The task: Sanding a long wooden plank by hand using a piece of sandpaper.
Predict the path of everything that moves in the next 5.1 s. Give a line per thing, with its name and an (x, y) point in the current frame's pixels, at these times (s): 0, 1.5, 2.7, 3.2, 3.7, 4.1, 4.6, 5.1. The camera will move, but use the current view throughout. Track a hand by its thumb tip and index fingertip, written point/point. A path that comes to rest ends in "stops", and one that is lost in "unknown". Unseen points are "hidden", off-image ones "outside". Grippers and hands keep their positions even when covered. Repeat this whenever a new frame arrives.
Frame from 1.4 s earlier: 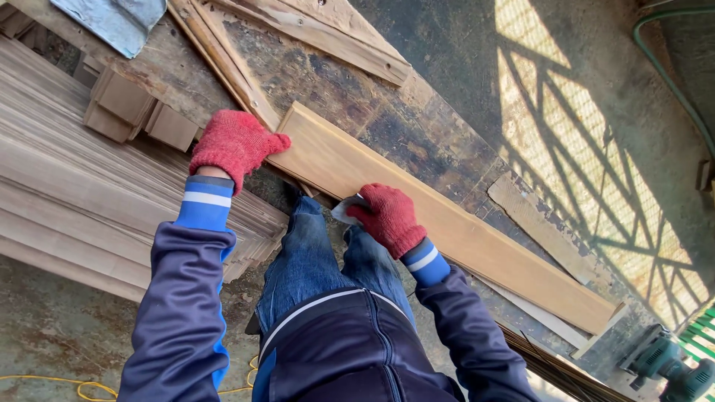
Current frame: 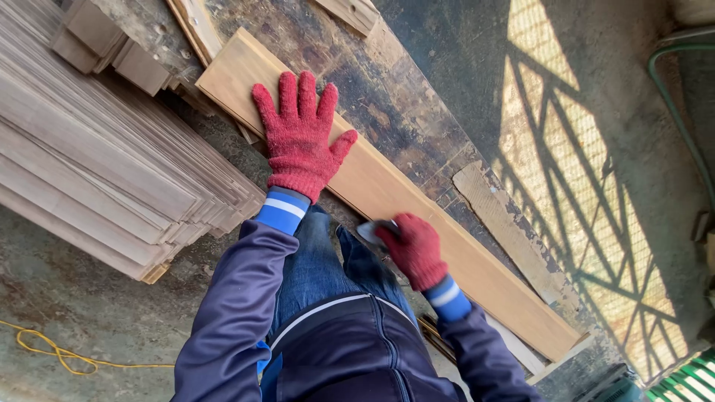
long wooden plank: (385, 199) (407, 205) (447, 224) (451, 224) (449, 235) (451, 237) (484, 259) (505, 274)
piece of sandpaper: (374, 231) (449, 278) (457, 285) (488, 309) (493, 311) (486, 307) (513, 325) (538, 334)
left hand: (353, 131)/(327, 82) (360, 128)/(335, 79) (481, 224)/(469, 191) (484, 226)/(472, 193) (482, 221)/(473, 191) (484, 223)/(476, 188) (508, 250)/(534, 226) (528, 286)/(533, 257)
right hand: (379, 232)/(392, 230) (451, 280)/(458, 278) (455, 283)/(466, 281) (489, 307)/(499, 307) (495, 309)/(502, 309) (489, 304)/(495, 303) (516, 322)/(523, 323) (540, 333)/(547, 333)

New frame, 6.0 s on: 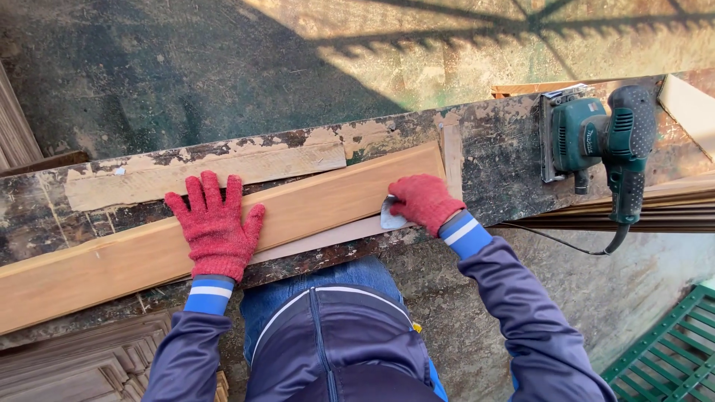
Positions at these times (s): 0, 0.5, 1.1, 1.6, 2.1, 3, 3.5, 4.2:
long wooden plank: (168, 248) (153, 265) (147, 285) (131, 283) (141, 268) (138, 272) (141, 263) (138, 261)
piece of sandpaper: (392, 213) (448, 198) (316, 259) (382, 227) (364, 220) (351, 211) (333, 220) (365, 201)
left hand: (262, 206)/(234, 177) (257, 218)/(221, 188) (327, 258)/(311, 248) (220, 234)/(194, 207) (214, 230)/(183, 198) (215, 228)/(183, 198) (214, 225)/(180, 193) (214, 223)/(181, 192)
right hand: (394, 209)/(395, 196) (450, 197)/(468, 196) (350, 295)/(360, 266) (377, 241)/(387, 221) (343, 239)/(361, 215) (345, 229)/(353, 212) (335, 240)/(333, 224) (360, 221)/(366, 202)

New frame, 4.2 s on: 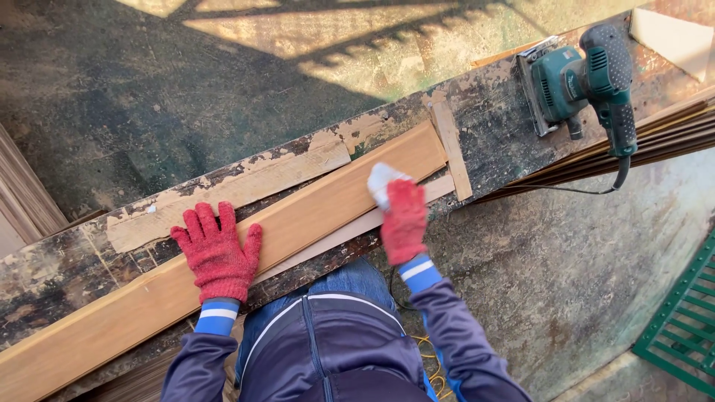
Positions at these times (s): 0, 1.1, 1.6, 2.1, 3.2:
piece of sandpaper: (387, 184) (379, 190) (397, 186) (352, 207) (301, 216)
right hand: (386, 204)/(388, 185) (385, 210)/(386, 189) (397, 207)/(401, 183) (350, 223)/(357, 204) (311, 236)/(305, 213)

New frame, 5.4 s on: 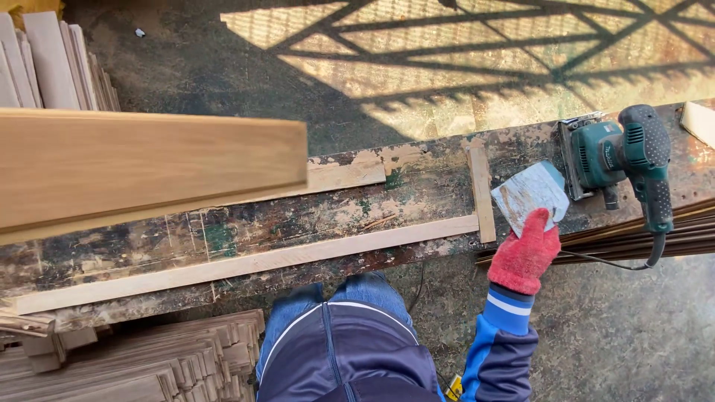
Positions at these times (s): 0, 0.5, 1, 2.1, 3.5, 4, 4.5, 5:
long wooden plank: hidden (196, 271) (240, 271) (261, 260) (204, 270) (202, 268) (206, 269) (212, 264)
piece of sandpaper: (530, 197) (408, 216) (367, 231) (173, 323) (52, 337) (73, 328) (80, 324) (97, 320)
right hand: (547, 202)/(540, 202) (407, 234)/(404, 212) (371, 249)/(370, 228) (169, 333)/(178, 320) (45, 345)/(62, 331) (69, 334)/(81, 320) (83, 323)/(95, 314) (100, 317)/(113, 305)

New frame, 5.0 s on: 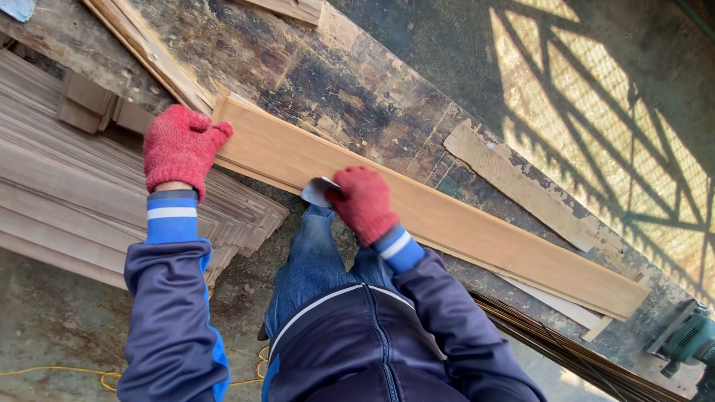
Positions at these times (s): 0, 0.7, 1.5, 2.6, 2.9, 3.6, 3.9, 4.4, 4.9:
long wooden plank: (425, 210) (420, 212) (412, 212) (412, 213) (421, 213) (433, 217) (435, 221) (442, 222) (433, 215)
piece of sandpaper: (320, 192) (344, 197) (304, 184) (394, 217) (336, 191) (331, 186) (475, 252) (406, 213) (444, 233)
left hand: (226, 125)/(203, 122) (227, 131)/(207, 130) (225, 131)/(208, 132) (216, 129)/(193, 127) (216, 131)/(194, 132) (215, 131)/(197, 131) (230, 134)/(162, 92) (363, 153)/(339, 117) (259, 102)/(207, 72)
right hand: (328, 192)/(346, 191) (342, 202)/(354, 197) (298, 191)/(312, 190) (384, 222)/(397, 224) (348, 203)/(356, 193) (345, 193)/(352, 185) (474, 261)/(482, 247) (408, 217)/(418, 215) (436, 239)/(446, 238)

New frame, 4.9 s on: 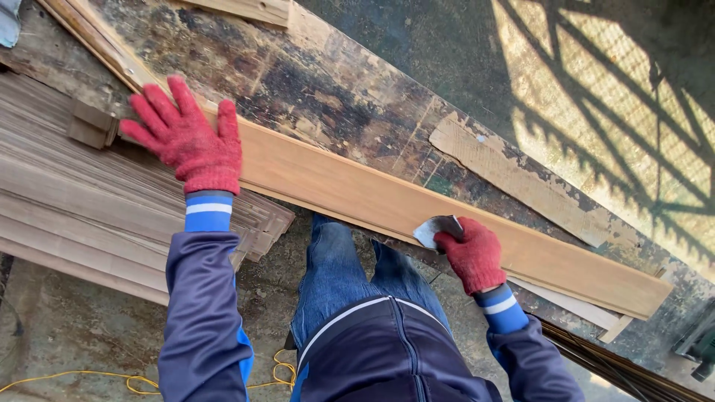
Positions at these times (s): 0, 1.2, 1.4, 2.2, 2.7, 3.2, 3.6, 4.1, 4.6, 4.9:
long wooden plank: (425, 212) (389, 199) (400, 206) (424, 223) (378, 209) (362, 212) (356, 214) (354, 210) (353, 212) (358, 216)
piece of sandpaper: (437, 231) (389, 212) (298, 178) (407, 196) (280, 149) (261, 148) (312, 167) (324, 172) (312, 172) (248, 152)
left hand: (237, 105)/(184, 78) (218, 99)/(170, 72) (222, 101)/(177, 76) (220, 154)/(204, 153) (193, 151)/(185, 153) (188, 135)/(173, 154) stops
right hand: (428, 237)/(439, 236) (377, 218)/(389, 218) (299, 181)/(318, 182) (391, 202)/(407, 194) (274, 165)/(288, 155) (253, 166)/(275, 151) (300, 181)/(316, 171) (311, 185)/(324, 171) (299, 188)/(313, 180) (243, 164)/(258, 154)

